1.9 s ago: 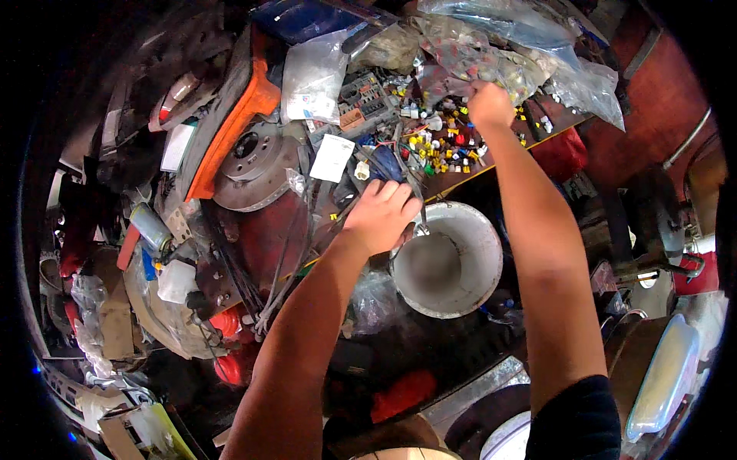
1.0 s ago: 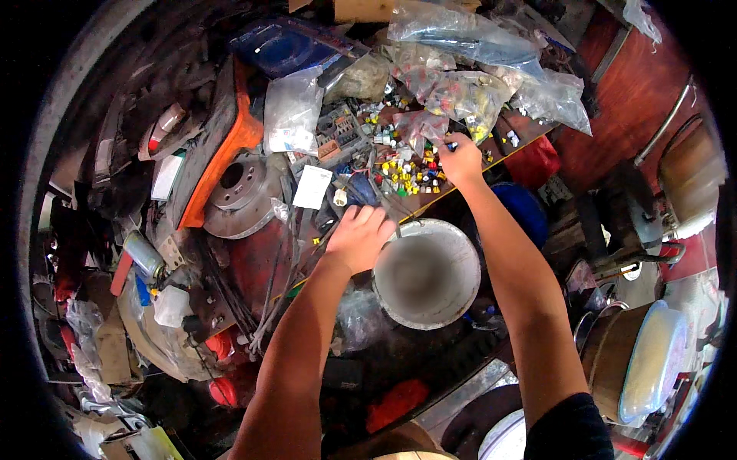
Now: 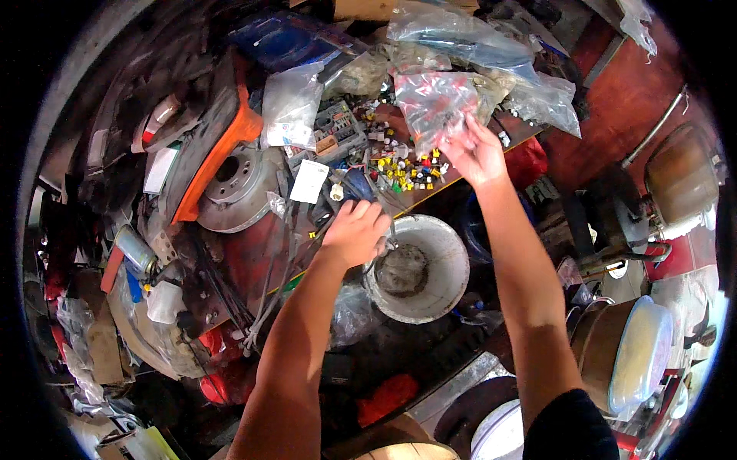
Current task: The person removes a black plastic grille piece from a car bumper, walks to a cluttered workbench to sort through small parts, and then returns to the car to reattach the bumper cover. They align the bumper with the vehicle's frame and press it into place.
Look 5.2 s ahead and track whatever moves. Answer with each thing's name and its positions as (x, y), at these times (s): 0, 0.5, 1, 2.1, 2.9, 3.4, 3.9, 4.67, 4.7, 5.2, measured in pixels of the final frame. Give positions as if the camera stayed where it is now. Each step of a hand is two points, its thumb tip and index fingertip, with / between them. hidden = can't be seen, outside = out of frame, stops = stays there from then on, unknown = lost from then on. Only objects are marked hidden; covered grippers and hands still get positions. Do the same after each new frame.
small clear bag with red print: (435, 107) (468, 230) (488, 251) (435, 160) stops
grey fuse box: (334, 132) (334, 132) (334, 132) (334, 132) (334, 132) (334, 132) (289, 123) (303, 124) (311, 127) (323, 135)
white translucent parts bag: (291, 106) (291, 106) (291, 106) (291, 106) (291, 106) (291, 106) (258, 108) (279, 110) stops
right hand: (476, 117)/(471, 117) (484, 241)/(475, 225) (502, 260)/(481, 233) (450, 192)/(445, 194) (489, 253)/(483, 257) (401, 157)/(405, 132) (309, 144)/(322, 112) (313, 148)/(325, 121) (329, 151)/(340, 126) (466, 171)/(463, 187)

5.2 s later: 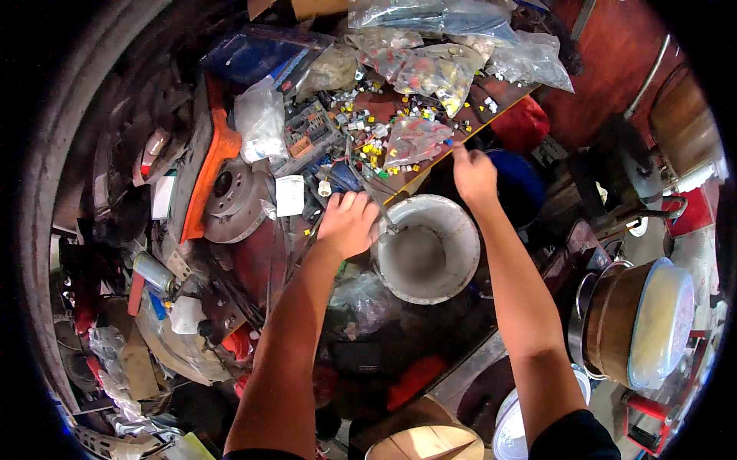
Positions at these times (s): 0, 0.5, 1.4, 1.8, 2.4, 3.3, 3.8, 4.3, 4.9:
clear bag of yellow parts: (439, 75) (436, 71) (419, 53) (345, 86) (354, 111) stops
bundle of red wires: hidden hidden hidden (446, 82) (435, 82) (403, 40) (336, 83) stops
small black connector: hidden hidden hidden (430, 98) (430, 98) (428, 99) (428, 99) (413, 122) hidden
right hand: (451, 146)/(454, 162) (413, 80)/(423, 94) (449, 47)/(442, 57) (340, 94)/(352, 108) (463, 92)/(463, 86) (413, 54)/(418, 53) (434, 110)/(444, 105) (422, 121)/(426, 120) (465, 86)/(480, 89)

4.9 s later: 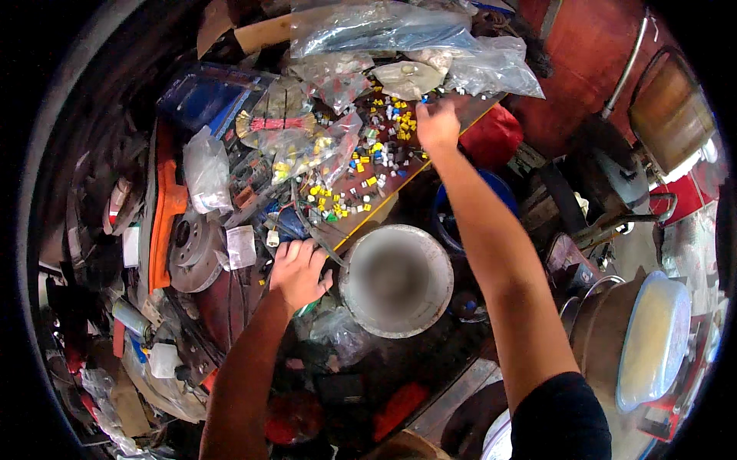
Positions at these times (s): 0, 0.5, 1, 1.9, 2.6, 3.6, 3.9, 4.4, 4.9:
small beige plastic bag: (408, 79) (414, 72) (469, 61) (455, 122) (407, 75) stops
left hand: (328, 275)/(322, 254) (328, 276)/(324, 254) (331, 274)/(326, 255) (328, 273)/(321, 252) (333, 269)/(324, 247) outside outside unknown
right hand: (420, 106)/(438, 108) (434, 48)/(431, 50) (523, 52)/(515, 54) (501, 87)/(489, 92) (425, 416)/(422, 415) outside outside unknown

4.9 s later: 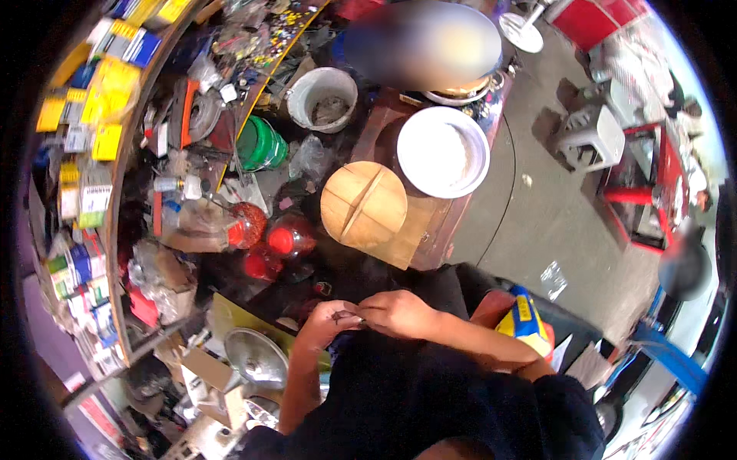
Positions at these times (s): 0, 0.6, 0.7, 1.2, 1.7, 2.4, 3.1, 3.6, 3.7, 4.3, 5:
small clear bag with red print: (257, 38) (257, 38) (257, 38) (257, 38) (257, 38) (257, 38) (257, 38) (257, 38) (257, 38) (257, 38) (224, 49)
clear bag of yellow parts: (239, 47) (239, 47) (239, 47) (239, 47) (239, 47) (239, 47) (239, 47) (239, 47) (239, 47) (235, 52) (227, 59)
small black connector: (351, 316) (326, 285) (324, 287) (315, 274) (296, 239) (302, 246) (307, 195) (313, 129) (311, 134) (323, 143) (326, 136)
left hand: (357, 320)/(361, 313) (323, 291)/(328, 286) (324, 290)/(330, 286) (317, 283)/(323, 276) (295, 247)/(304, 239) (305, 252)/(309, 236) (305, 191)/(310, 192) (294, 70)/(294, 66) (272, 47)/(269, 38) (253, 53)/(249, 48) (221, 62)/(219, 53)
right hand: (373, 324)/(365, 313) (337, 311)/(341, 296) (329, 307)/(332, 290) (322, 289)/(319, 280) (297, 256)/(293, 243) (313, 248)/(313, 256) (307, 204)/(311, 208) (308, 130)/(311, 134) (305, 136)/(308, 140) (318, 145)/(318, 149) (321, 137)/(322, 142)

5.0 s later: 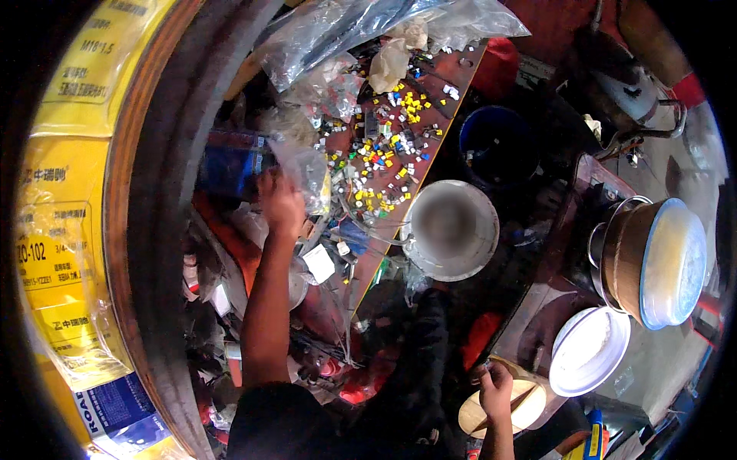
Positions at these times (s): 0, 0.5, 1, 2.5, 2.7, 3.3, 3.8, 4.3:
small clear bag with red print: (302, 167) (376, 155) stops
clear bag of yellow parts: (312, 191) (342, 168) (346, 169) (286, 211) (265, 193) (333, 176) (348, 168) (348, 168)
bundle of red wires: (301, 163) (297, 163) (303, 179) hidden hidden hidden hidden (327, 159)
small black connector: (485, 366) (491, 361) (494, 360) (481, 367) (483, 368) (486, 366) (474, 355) (474, 351)
long clear bag with bluish part: (332, 29) (332, 29) (332, 29) (332, 29) (332, 29) (332, 29) (332, 29) (359, 9)
left hand: (297, 184)/(291, 167) (376, 182)/(360, 153) (347, 185)/(331, 149) (287, 226)/(257, 213) (267, 207)/(240, 201) (333, 174)/(325, 148) (357, 106)/(358, 82) (314, 49)/(312, 40)
right hand: (480, 369)/(478, 372) (488, 360)/(486, 364) (490, 364)/(488, 367) (481, 367)/(477, 372) (482, 367)/(479, 373) (482, 367)/(480, 372) (470, 356)/(468, 359) (469, 353)/(467, 356)

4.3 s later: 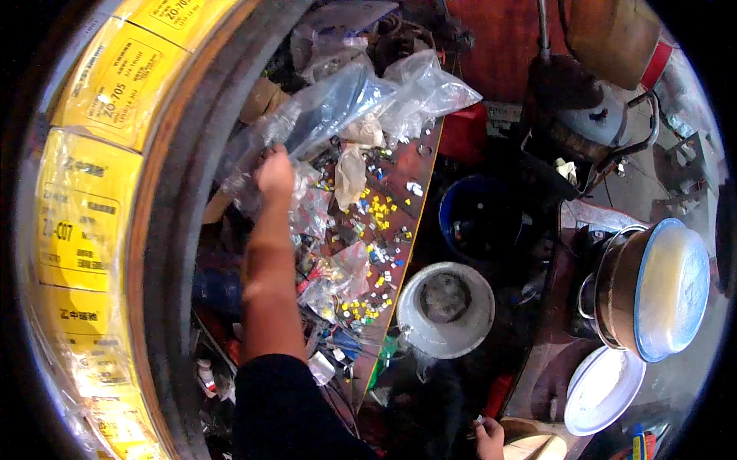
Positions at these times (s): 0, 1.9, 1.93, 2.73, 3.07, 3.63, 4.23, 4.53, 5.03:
small black connector: (479, 421) (493, 411) (494, 411) (482, 412) (484, 412) (483, 409) (482, 407) (481, 402) (473, 404)
long clear bag with bluish part: (309, 121) hidden hidden hidden hidden hidden hidden (225, 251) (225, 251)
red-printed bag of white parts: (299, 182) (280, 209) (281, 209) (277, 180) (264, 177) hidden hidden hidden hidden
crumpled dusty plastic bag: hidden (281, 168) (281, 168) (281, 168) (281, 168) (314, 171) (314, 164) (322, 162) (335, 67)
left hand: (281, 164)/(277, 155) (279, 234)/(254, 202) (277, 236)/(251, 204) (264, 179)/(260, 180) (240, 168)/(238, 170) (292, 139)/(294, 140) (315, 170)/(289, 144) (311, 161)/(297, 147) (300, 58)/(284, 60)
right hand: (475, 424)/(473, 426) (489, 414)/(485, 416) (490, 414)/(486, 416) (477, 415)/(475, 416) (482, 414)/(477, 417) (482, 411)/(476, 414) (480, 411)/(474, 411) (477, 402)/(474, 407) (465, 413)/(468, 402)

